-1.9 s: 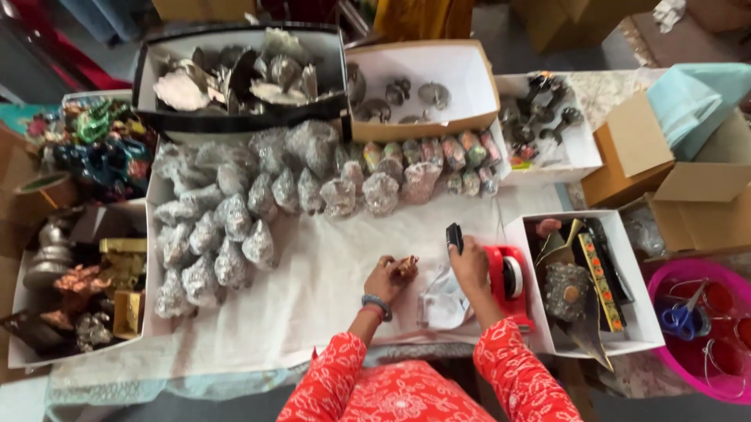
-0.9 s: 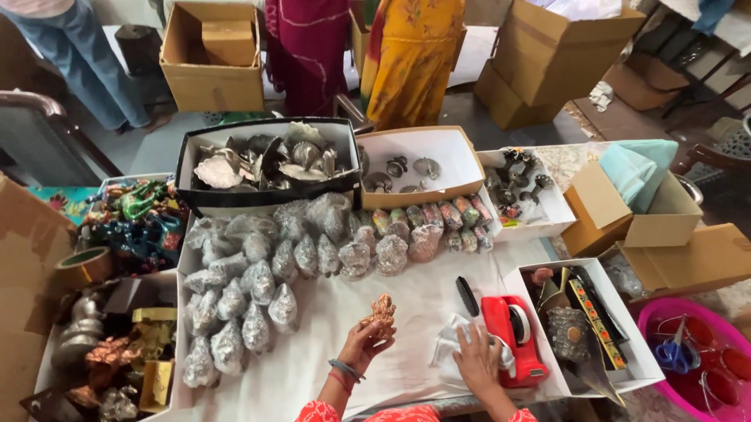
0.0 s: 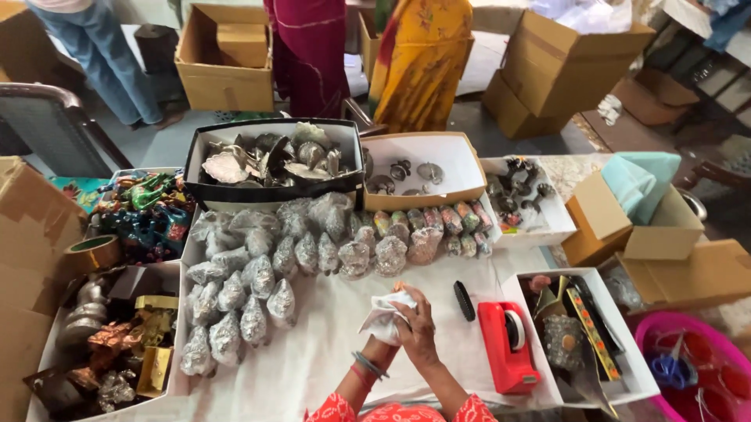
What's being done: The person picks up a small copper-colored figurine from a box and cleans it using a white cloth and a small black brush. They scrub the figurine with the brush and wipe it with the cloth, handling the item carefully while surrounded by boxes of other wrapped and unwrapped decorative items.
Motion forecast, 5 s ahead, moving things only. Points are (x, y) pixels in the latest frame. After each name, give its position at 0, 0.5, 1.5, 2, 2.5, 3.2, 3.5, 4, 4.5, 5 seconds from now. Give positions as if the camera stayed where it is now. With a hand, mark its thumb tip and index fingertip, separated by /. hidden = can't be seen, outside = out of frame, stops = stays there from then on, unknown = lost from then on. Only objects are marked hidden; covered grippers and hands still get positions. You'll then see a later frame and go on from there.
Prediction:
small copper figurine: (398, 290) (396, 290) (392, 292) (410, 311) (401, 309) (389, 307) (403, 309) (403, 294) (404, 297) (382, 295)
white cloth: (386, 315) (394, 300) (407, 315) (407, 283) (390, 292) (400, 283) (403, 282) (418, 275) (412, 306) (401, 331)
left hand: (399, 309)/(407, 296) (406, 322)/(400, 314) (387, 306)/(392, 299) (413, 311)/(413, 299) (381, 301)/(390, 291) (370, 296)/(385, 291) (384, 295)/(402, 299) (385, 294)/(395, 293) (380, 294)/(395, 291) (353, 295)/(368, 296)
right hand: (398, 318)/(393, 303) (403, 300)/(398, 287) (418, 317)/(417, 305) (411, 273)/(408, 276) (398, 306)/(398, 282) (406, 291)/(406, 280) (415, 275)/(402, 277) (423, 269)/(418, 277) (415, 289)/(403, 288) (407, 322)/(398, 317)

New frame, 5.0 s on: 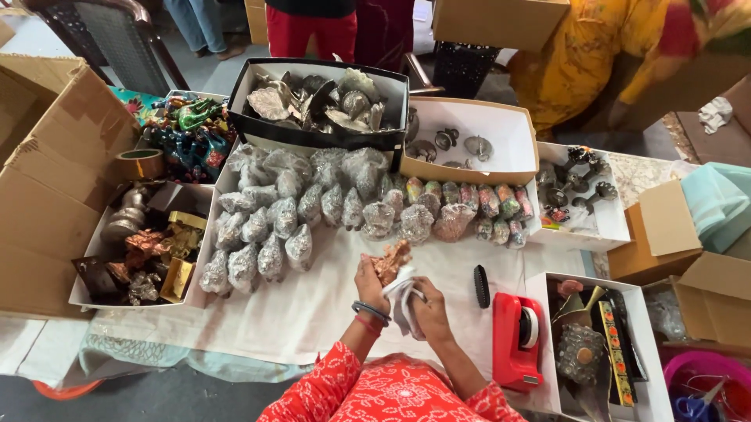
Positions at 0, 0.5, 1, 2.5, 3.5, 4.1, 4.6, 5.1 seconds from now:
small copper figurine: (392, 261) (392, 275) (405, 257) (409, 263) (399, 281) (402, 266) (412, 277) (422, 288)
white cloth: (404, 300) (404, 258) (410, 281) (436, 273) (417, 266) (414, 275) (406, 279) (452, 273)
left hand: (364, 256)/(379, 259) (412, 284)/(387, 244) (404, 277)/(370, 242) (409, 280)/(406, 263) (415, 286)/(406, 277) (411, 284)/(403, 267) (418, 287)/(397, 250) (408, 285)/(405, 262)
right hand: (411, 292)/(403, 286) (411, 270)/(413, 249) (423, 292)/(414, 280) (445, 266)/(446, 260) (428, 280)/(422, 259) (430, 283)/(421, 261) (415, 281)/(411, 270) (450, 260)/(445, 262)

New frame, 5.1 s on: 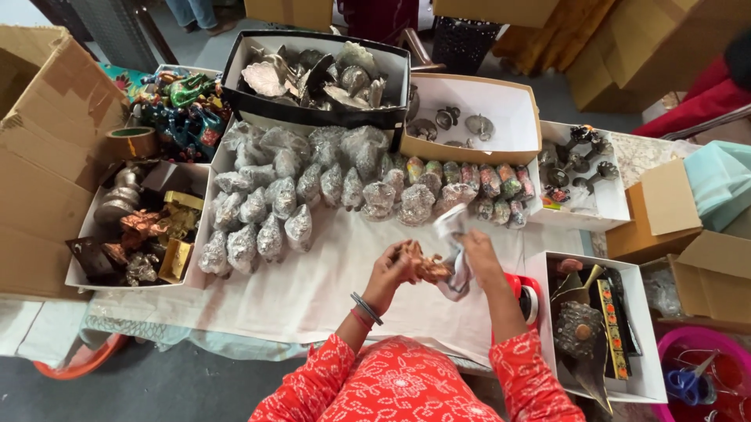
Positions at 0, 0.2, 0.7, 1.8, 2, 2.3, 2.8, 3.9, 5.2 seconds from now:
small copper figurine: (425, 265) (415, 257) (433, 259) (409, 251) (396, 258) (398, 251) (412, 249) (398, 252) (395, 274)
white cloth: (454, 249) (428, 235) (437, 239) (449, 254) (415, 236) (414, 261) (410, 289) (411, 252) (396, 246)
left hand: (411, 262)/(408, 238) (391, 243)/(406, 239) (402, 247)/(413, 244) (403, 253)/(404, 250) (401, 253)/(403, 250) (395, 255)/(391, 249) (409, 257)/(403, 251) (388, 247)/(414, 259) (383, 252)/(403, 265)
right hand: (453, 236)/(448, 238) (449, 240)/(428, 239) (423, 256)/(431, 247) (465, 239)/(463, 238) (412, 254)/(418, 233) (414, 273)/(419, 258) (408, 269)/(406, 262) (393, 273)/(408, 246) (413, 258)/(408, 242)

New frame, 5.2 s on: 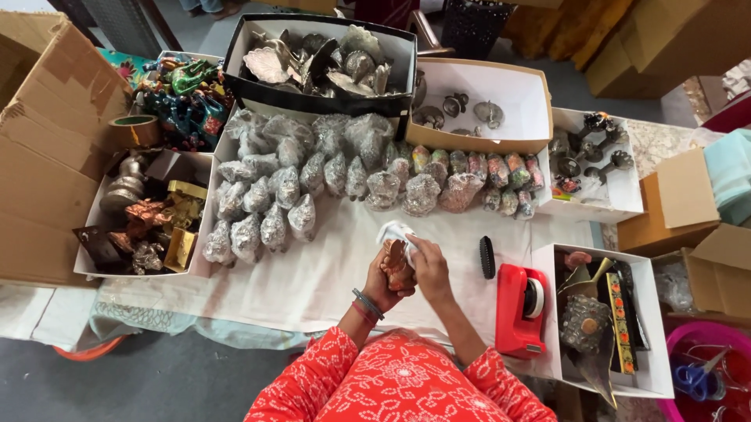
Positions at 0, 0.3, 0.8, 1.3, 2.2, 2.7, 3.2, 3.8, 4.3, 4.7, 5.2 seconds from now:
small copper figurine: (397, 265) (393, 266) (400, 264) (395, 258) (435, 248) (412, 239) (399, 241) (403, 249) (404, 238) (407, 265) (422, 271)
white cloth: (398, 237) (403, 238) (429, 253) (429, 244) (421, 280) (427, 276) (442, 262) (409, 233) (432, 244) (416, 230) (422, 239)
left hand: (385, 243)/(405, 257) (380, 239)/(408, 249) (393, 245)/(409, 254) (387, 240)/(407, 241) (392, 227)/(399, 216) (424, 226)/(428, 220) (378, 217)/(395, 217) (390, 223)/(406, 214) (383, 222)/(408, 220) (392, 226)/(416, 244) (418, 238)/(429, 260)
right hand: (415, 250)/(410, 233) (408, 267)/(406, 249) (436, 271)/(430, 254) (428, 266)/(434, 247) (450, 260)/(441, 247) (431, 252)/(430, 240) (449, 269)/(457, 247) (419, 255)/(416, 227) (442, 265)/(438, 245) (415, 262)/(412, 252) (426, 239)/(428, 227)

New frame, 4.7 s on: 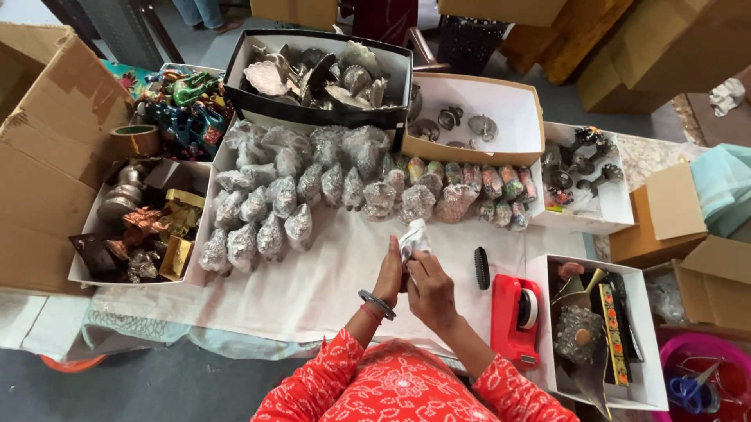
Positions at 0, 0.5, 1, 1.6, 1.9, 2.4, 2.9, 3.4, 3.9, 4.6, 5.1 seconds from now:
small copper figurine: (405, 275) (420, 281) (416, 269) (407, 269) (398, 264) (412, 269) (422, 257) (413, 252) (407, 249) (405, 243) (408, 262)
white cloth: (414, 240) (420, 250) (438, 254) (417, 243) (436, 282) (421, 297) (431, 289) (412, 260) (429, 276) (419, 295) (419, 236)
left hand: (390, 236)/(414, 255) (416, 248)/(427, 271) (413, 246)/(427, 255) (391, 237)/(413, 247) (372, 234)/(394, 243) (385, 240)/(403, 256) (424, 280)/(419, 255) (421, 269)/(410, 247) (407, 262)/(401, 243) (408, 264)/(397, 235) (413, 271)/(399, 233)
right hand: (413, 272)/(411, 262) (424, 249)/(426, 238) (454, 239)/(451, 232) (430, 269)/(426, 252) (455, 264)/(449, 255) (431, 258)/(426, 257) (448, 252)/(447, 250) (426, 273)/(426, 253) (449, 262)/(445, 248) (436, 278)/(429, 267) (431, 261)/(421, 255)

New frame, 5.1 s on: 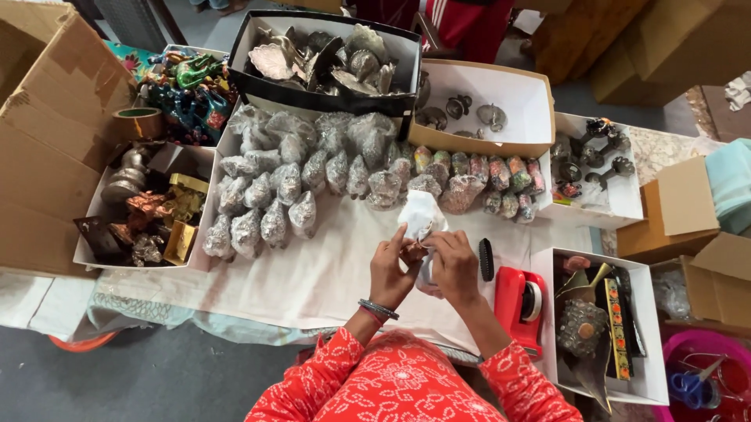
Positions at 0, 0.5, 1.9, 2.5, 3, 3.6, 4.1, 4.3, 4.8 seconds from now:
small copper figurine: (412, 251) (426, 246) (420, 235) (406, 231) (413, 234) (411, 227) (411, 228) (407, 227) (401, 225)
white cloth: (424, 225) (455, 240) (427, 231) (445, 251) (433, 267) (425, 230) (423, 265) (415, 269) (416, 280)
left hand: (417, 260)/(403, 222) (425, 265)/(412, 225) (420, 258)/(400, 221) (410, 248)/(397, 220) (412, 252)/(405, 226) (406, 246)/(406, 226) (396, 237)/(401, 220) (395, 237)/(397, 220) (385, 236)/(390, 220)
right hand: (435, 250)/(426, 244) (473, 231)/(467, 218) (429, 261)/(421, 244) (465, 257)/(458, 239) (452, 258)/(449, 245) (425, 261)/(418, 244) (443, 251)/(439, 237) (423, 256)/(423, 239) (430, 279)/(426, 266)

